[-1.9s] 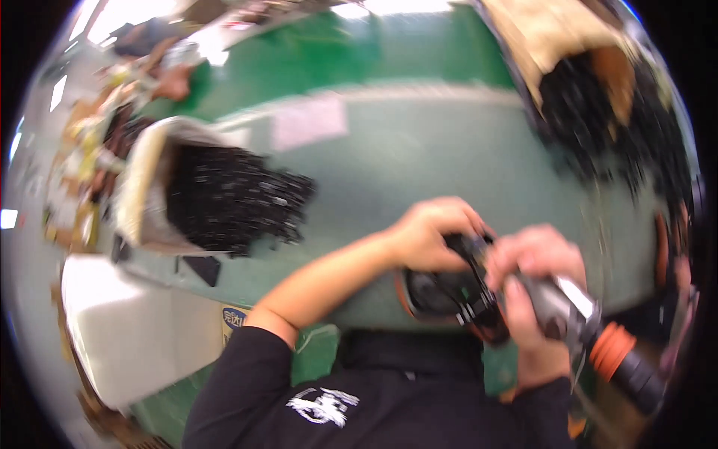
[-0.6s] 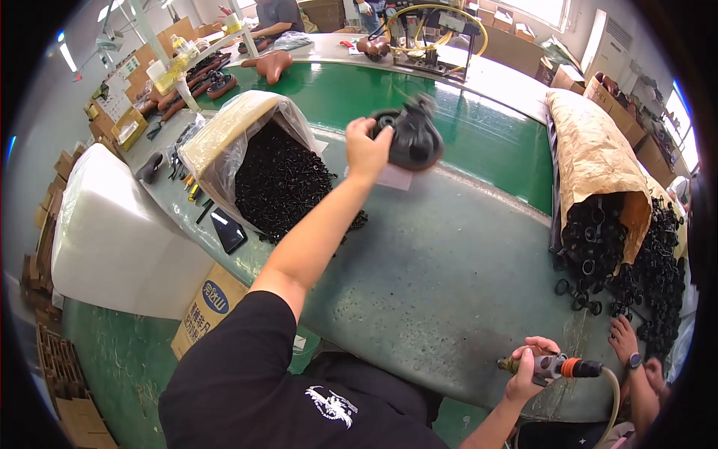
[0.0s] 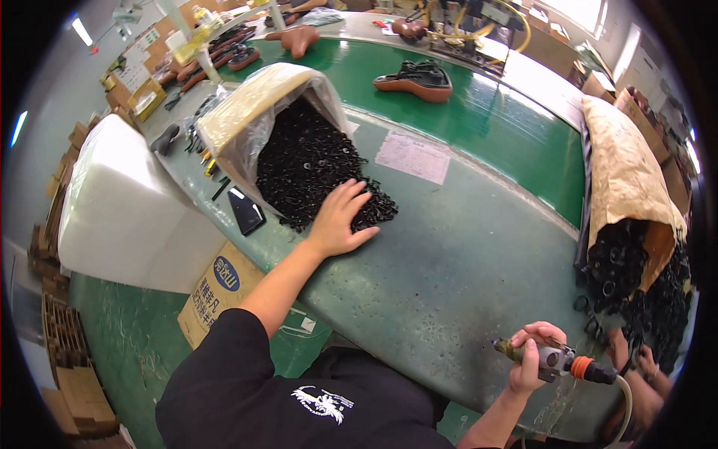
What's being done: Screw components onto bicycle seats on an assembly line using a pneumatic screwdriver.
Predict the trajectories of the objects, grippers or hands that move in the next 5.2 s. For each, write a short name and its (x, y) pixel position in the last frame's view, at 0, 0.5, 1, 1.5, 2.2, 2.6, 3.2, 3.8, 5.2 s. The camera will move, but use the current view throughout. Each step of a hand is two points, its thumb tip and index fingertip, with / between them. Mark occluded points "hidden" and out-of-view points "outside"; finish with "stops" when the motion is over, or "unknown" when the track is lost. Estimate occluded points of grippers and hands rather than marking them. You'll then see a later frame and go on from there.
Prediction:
pneumatic screwdriver with orange collar: (552, 358) (533, 342) (519, 355) (525, 354) (533, 425) (526, 442) (540, 432) (553, 425) (531, 435)
brown and black bicycle seat: hidden hidden hidden hidden (634, 400) (634, 400) (634, 400) (567, 386) (464, 344)
small black screw: hidden hidden hidden hidden (430, 355) (433, 364) (490, 387) (487, 431) (461, 410)
left hand: (371, 229)/(366, 195) (391, 216)/(383, 198) (397, 236)/(398, 221) (401, 236)/(401, 231) (429, 344)/(438, 347) (429, 366)/(439, 365) (443, 353)/(457, 346) (419, 328)/(426, 324) (446, 319)/(447, 300)
right hand: (529, 342)/(544, 328) (507, 324)/(520, 312) (498, 334)/(516, 328) (503, 333)/(521, 325) (503, 421)/(528, 403) (496, 431)/(521, 424) (530, 415)/(546, 407) (550, 409)/(556, 410) (504, 439)/(527, 418)

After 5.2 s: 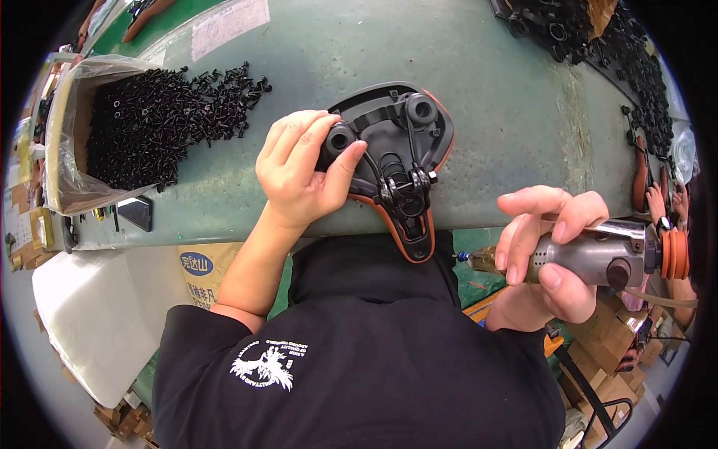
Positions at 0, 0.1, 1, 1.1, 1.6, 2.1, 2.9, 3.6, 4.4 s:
pneumatic screwdriver with orange collar: (583, 256) (585, 264) (605, 291) (605, 294) (522, 248) (327, 210) (297, 230) (295, 169) (610, 258)
brown and black bicycle seat: (393, 157) (396, 156) (410, 164) (405, 154) (387, 159) (379, 165) (377, 165) (377, 168) (388, 169)
small black screw: (453, 256) (463, 256) (479, 233) (478, 223) (315, 158) hidden hidden hidden hidden
left hand: (358, 140)/(335, 118) (356, 139)/(335, 117) (413, 138)/(417, 77) (382, 154)/(387, 72) (353, 153)/(334, 113) (355, 153)/(344, 118) (360, 152)/(345, 119) (364, 151)/(343, 120) (295, 105)/(292, 108)
right hand: (544, 275)/(563, 229) (551, 279)/(572, 237) (597, 337)/(636, 268) (604, 345)/(650, 267) (531, 280)/(600, 180) (341, 209)/(298, 133) (312, 210)/(258, 169) (278, 159)/(275, 102) (595, 289)/(647, 236)

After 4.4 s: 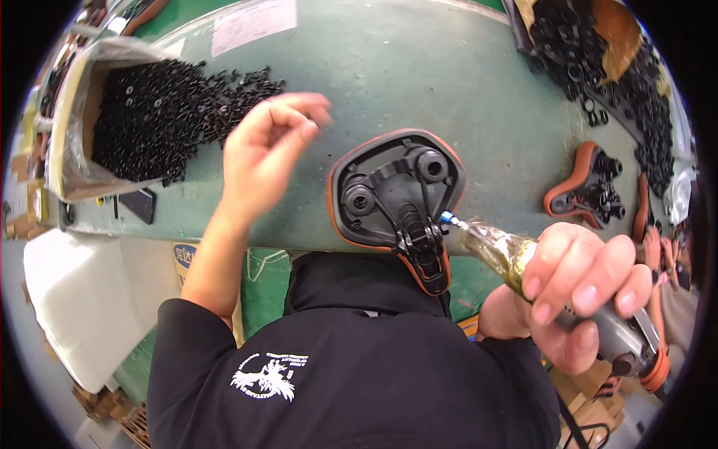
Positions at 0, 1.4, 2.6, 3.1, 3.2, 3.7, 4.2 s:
pneumatic screwdriver with orange collar: (589, 314) (528, 264) (602, 244) (562, 200) (533, 195) (542, 274) (560, 350)
brown and black bicycle seat: (398, 200) (401, 218) (276, 10) outside stops
brown and black bicycle seat: (586, 189) (586, 189) (586, 189) (581, 172) (548, 159) (411, 166) (411, 166)
small black screw: hidden hidden hidden hidden hidden (270, 111) (380, 229)
left hand: (314, 127)/(310, 129) (409, 189)/(424, 160) outside (262, 125)/(254, 109) (261, 122)/(254, 111) (266, 111)/(270, 109) (375, 235)/(394, 219)
right hand: (573, 336)/(624, 301) (491, 256)/(525, 216) (587, 224)/(593, 218) (534, 200)/(542, 186) (503, 201)/(511, 185) (501, 299)/(509, 255) (521, 386)/(572, 342)

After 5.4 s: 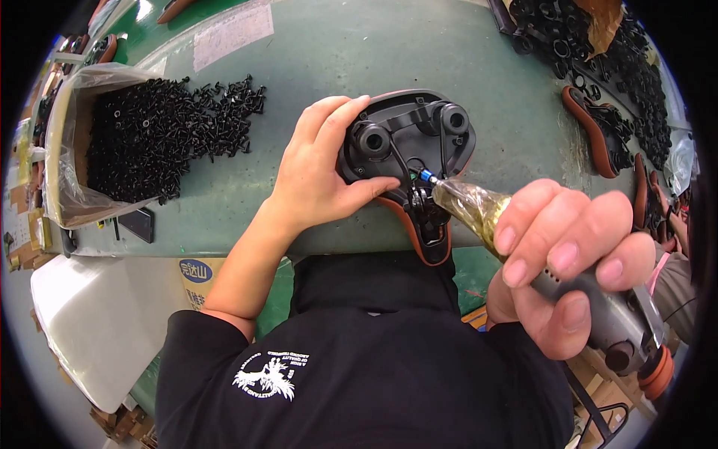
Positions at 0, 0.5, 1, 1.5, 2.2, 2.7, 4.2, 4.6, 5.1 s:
pneumatic screwdriver with orange collar: (572, 286) (468, 201) (404, 191) (360, 173) (574, 315) (600, 333) (537, 168) (563, 193) (612, 170)
brown and black bicycle seat: (409, 159) (410, 162) (403, 170) (396, 177) (405, 174) (405, 174) (399, 200) (404, 203) outside
small black screw: (415, 172) (315, 149) hidden hidden hidden hidden hidden hidden hidden
left hand: (391, 173)/(369, 103) (375, 150)/(360, 120) (379, 155)/(363, 123) (377, 162)/(354, 131) (270, 116)/(272, 118) (422, 219)/(442, 206) (424, 171)/(439, 142) (426, 167)/(442, 137) outside
right hand: (563, 319)/(608, 281) (482, 211)/(482, 125) (397, 185)/(408, 136) (345, 168)/(313, 107) (561, 334)/(608, 299) (566, 374)/(613, 342) (476, 145)/(508, 119) (500, 175)/(523, 118) (604, 150)/(604, 144)

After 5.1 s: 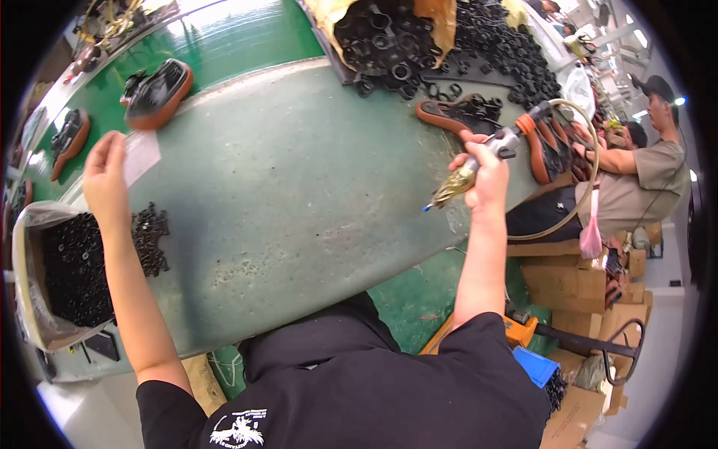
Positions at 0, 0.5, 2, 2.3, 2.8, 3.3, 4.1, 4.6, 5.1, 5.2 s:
pneumatic screwdriver with orange collar: (486, 157) (452, 160) (423, 315) (422, 297) (356, 285) (246, 292) (205, 285) (342, 309) (434, 314) (428, 311)
brown and black bicycle seat: (462, 114) (426, 129) (294, 249) (294, 247) (293, 245) (296, 256) stops
small black screw: hidden hidden (284, 267) (290, 262) (243, 264) hidden hidden hidden hidden hidden
left hand: (118, 139)/(116, 136) (170, 256)/(162, 251) (276, 254)/(246, 220) (271, 244)/(249, 226) (260, 248)/(242, 220) (260, 252)/(242, 230) (268, 254)/(239, 235) (172, 268)/(167, 264) (176, 263)/(172, 258) (176, 261)/(171, 257)
right hand: (471, 145)/(470, 138) (437, 155)/(435, 144) (435, 348)/(451, 310) (430, 323)/(443, 285) (366, 301)/(357, 257) (260, 292)/(217, 253) (208, 283)/(182, 244) (354, 322)/(330, 280) (432, 347)/(446, 314) (425, 336)/(440, 299)

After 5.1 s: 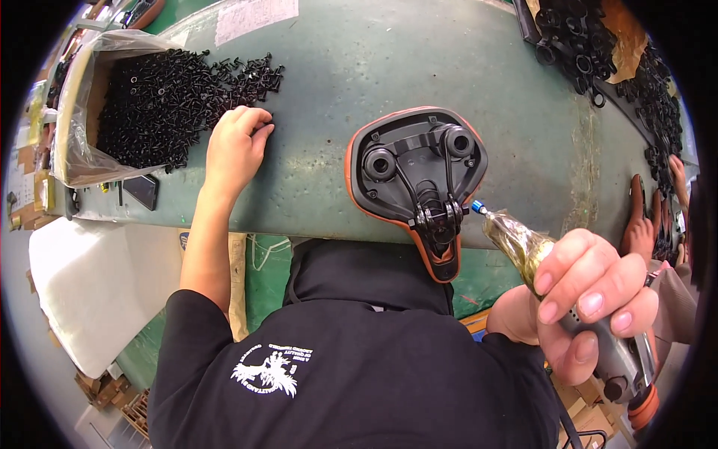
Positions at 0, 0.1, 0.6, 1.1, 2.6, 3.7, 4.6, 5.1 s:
pneumatic screwdriver with orange collar: (595, 326) (593, 319) (597, 329) (602, 339) (563, 205) (562, 155) (596, 325) (586, 339)
brown and black bicycle seat: (417, 180) (417, 180) (417, 180) (417, 180) (404, 202) outside stops
brown and black bicycle seat: hidden hidden hidden hidden (520, 90) (562, 118) (442, 164) (442, 164)
small black screw: hidden hidden hidden hidden hidden hidden (328, 119) (411, 214)
left hand: (268, 127)/(265, 120) (268, 125)/(265, 118) (359, 156)/(371, 141) (438, 234)/(452, 225) (450, 188)/(453, 154) (261, 108)/(250, 104) (317, 110)/(321, 112) (404, 201)/(424, 210)
right hand: (568, 358)/(609, 332) (570, 343)/(613, 314) (565, 375)/(621, 351) (568, 369)/(614, 346) (500, 180)/(534, 164) (542, 138)/(546, 130) (575, 346)/(616, 305) (540, 361)/(598, 328)

